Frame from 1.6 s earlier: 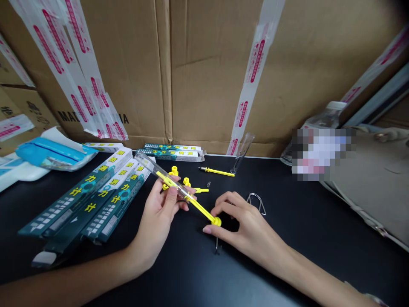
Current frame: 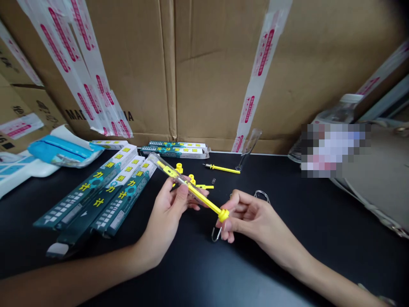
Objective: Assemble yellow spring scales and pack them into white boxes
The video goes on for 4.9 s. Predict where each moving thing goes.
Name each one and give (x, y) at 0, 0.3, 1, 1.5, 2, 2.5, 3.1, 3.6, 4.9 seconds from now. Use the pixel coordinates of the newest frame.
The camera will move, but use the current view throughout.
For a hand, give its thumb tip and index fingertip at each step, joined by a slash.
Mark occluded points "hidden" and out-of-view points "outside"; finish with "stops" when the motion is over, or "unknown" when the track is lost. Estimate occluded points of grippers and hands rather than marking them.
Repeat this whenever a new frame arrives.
clear tube spring scale with yellow rod and hook: (187, 185) (187, 184) (188, 181) (184, 184) (185, 182) (185, 184) (189, 183) (189, 182) (195, 182)
left hand: (192, 179)/(191, 181) (197, 182)/(195, 183) (206, 193)/(203, 190) (208, 195)/(201, 194) (208, 195)/(203, 192) (209, 198)/(205, 196) (210, 199)/(206, 198) (204, 192)/(206, 192) (203, 190)/(206, 187)
right hand: (218, 224)/(227, 215) (216, 220)/(230, 214) (214, 216)/(221, 208) (210, 214)/(211, 204) (208, 220)/(209, 225) (211, 214)/(211, 231) (213, 217)/(209, 237) (205, 216)/(215, 226) (201, 237)/(210, 220)

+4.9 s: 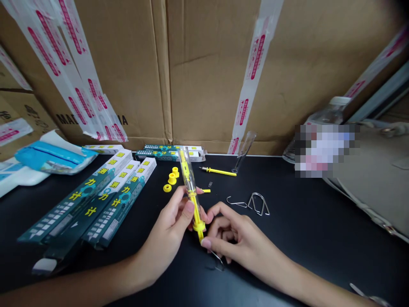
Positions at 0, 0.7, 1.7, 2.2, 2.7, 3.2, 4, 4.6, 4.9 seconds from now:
clear tube spring scale with yellow rod and hook: (191, 188) (187, 185) (194, 186) (198, 189) (191, 201) (192, 220) (188, 213) (189, 215) (180, 210)
yellow flanged end cap: (175, 171) (175, 171) (175, 171) (175, 171) (175, 171) (175, 171) (175, 171) (206, 162) (222, 185)
left hand: (199, 197)/(203, 193) (198, 194)/(201, 192) (206, 202)/(209, 196) (214, 211)/(214, 199) (188, 224)/(197, 218) (194, 230)/(201, 209) (195, 221)/(200, 203) (194, 222)/(196, 203) (185, 218)/(187, 202)
right hand: (198, 245)/(207, 227) (205, 226)/(214, 212) (203, 240)/(212, 213) (200, 248)/(200, 203) (208, 230)/(207, 202) (218, 207)/(214, 197) (182, 170)/(176, 160) (202, 163)/(211, 164) (225, 183)/(222, 185)

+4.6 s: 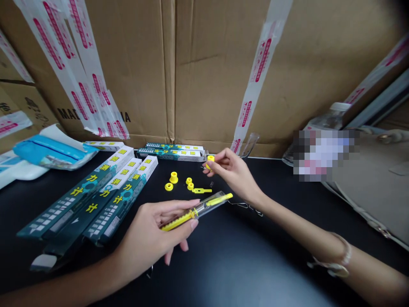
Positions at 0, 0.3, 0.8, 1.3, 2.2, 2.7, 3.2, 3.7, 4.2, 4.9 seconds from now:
clear tube spring scale with yellow rod and hook: (192, 214) (183, 209) (180, 207) (182, 213) (183, 220) (183, 223) (183, 222) (183, 222) (182, 217) (183, 217)
yellow flanged end cap: (210, 161) (226, 184) (228, 195) (227, 197) (221, 205) (219, 208) (214, 208) (215, 211) (216, 205) (216, 206)
left hand: (197, 221)/(199, 202) (188, 217)/(190, 201) (186, 213)/(185, 202) (187, 218)/(189, 211) (182, 221)/(191, 220) (182, 224)/(191, 224) (184, 227)/(191, 223) (185, 226)/(195, 215) (186, 224)/(190, 213) (187, 224)/(191, 213)
right hand: (206, 162)/(214, 164) (229, 183)/(225, 185) (229, 197)/(221, 188) (229, 201)/(221, 191) (222, 207)/(216, 199) (220, 212)/(214, 204) (218, 214)/(210, 200) (216, 214)/(212, 207) (218, 210)/(211, 197) (215, 216)/(212, 197)

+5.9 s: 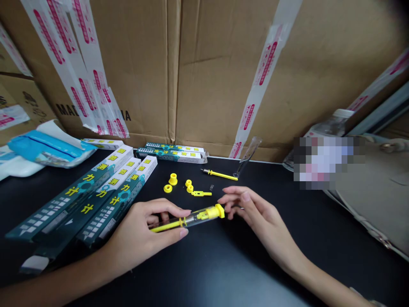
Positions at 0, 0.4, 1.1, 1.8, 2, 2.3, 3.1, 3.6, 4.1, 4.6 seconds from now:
small yellow nut: (190, 188) (190, 188) (194, 184) (223, 203) (223, 203) (224, 207) (226, 210) (225, 209) (226, 206) (227, 211)
left hand: (185, 229)/(189, 219) (185, 230)/(189, 219) (184, 231)/(187, 220) (183, 225)/(183, 218) (181, 225)/(183, 219) (184, 228)/(184, 223) (184, 229)/(183, 224) (184, 228)/(184, 221) (184, 226)/(184, 219) (183, 230)/(184, 225)
right hand: (238, 192)/(223, 192) (216, 198)/(216, 191) (194, 186)/(195, 185) (222, 206)/(216, 200) (223, 206)/(216, 201) (223, 203)/(218, 212) (226, 205)/(228, 227) (224, 202)/(225, 215) (230, 202)/(219, 200) (226, 204)/(229, 223)

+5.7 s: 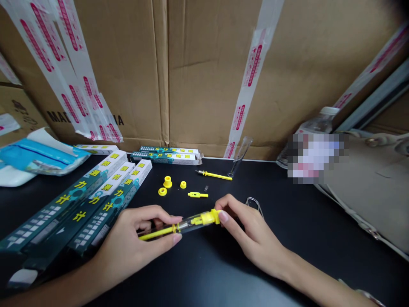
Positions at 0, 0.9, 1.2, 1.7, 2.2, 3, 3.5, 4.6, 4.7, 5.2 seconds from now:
left hand: (178, 234)/(175, 231) (181, 232)/(180, 226) (181, 234)/(182, 219) (174, 229)/(179, 224) (167, 214)/(184, 213) (177, 212)/(184, 217) (180, 214)/(185, 219) (182, 232)/(183, 225) (182, 233)/(182, 226) (171, 227)/(173, 231)
right hand: (218, 210)/(218, 221) (221, 212)/(217, 220) (220, 209)/(223, 228) (219, 207)/(220, 228) (215, 214)/(207, 208) (213, 212)/(210, 209) (214, 212)/(210, 210) (212, 218)/(213, 211) (213, 218)/(213, 210) (214, 216)/(206, 202)

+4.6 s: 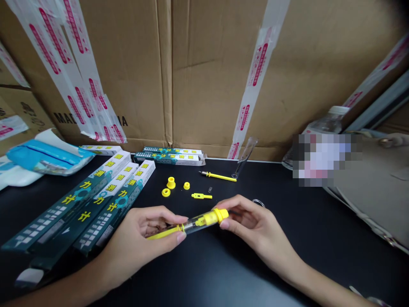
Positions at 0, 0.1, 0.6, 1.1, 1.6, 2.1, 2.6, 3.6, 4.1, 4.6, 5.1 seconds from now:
clear tube spring scale with yellow rod and hook: (181, 228) (181, 229) (176, 230) (180, 228) (180, 229) (179, 228) (183, 241) (207, 216) (210, 221) (212, 221) (210, 213)
yellow flanged end cap: (215, 217) (215, 216) (212, 215) (212, 212) (214, 208) (212, 210) (212, 211) (229, 191) (234, 190) (236, 190) (238, 190)
small yellow nut: (224, 214) (225, 213) (221, 211) (221, 208) (223, 204) (221, 205) (218, 205) (234, 186) (240, 184) (242, 184) (245, 185)
left hand: (186, 234)/(187, 227) (186, 235)/(186, 228) (175, 229)/(177, 232) (180, 229)/(184, 229) (176, 232)/(183, 233) (169, 229)/(179, 226) (163, 249)/(187, 239) (181, 250)/(200, 211) (184, 259)/(201, 219) (194, 252)/(211, 224) (180, 227)/(194, 218)
right hand: (217, 221)/(218, 213) (218, 220)/(218, 212) (219, 219)/(210, 204) (219, 215)/(212, 202) (223, 212)/(213, 195) (221, 209)/(211, 196) (221, 208)/(210, 196) (238, 189)/(228, 187) (241, 187)/(228, 176) (241, 189)/(231, 185) (242, 189)/(234, 187)

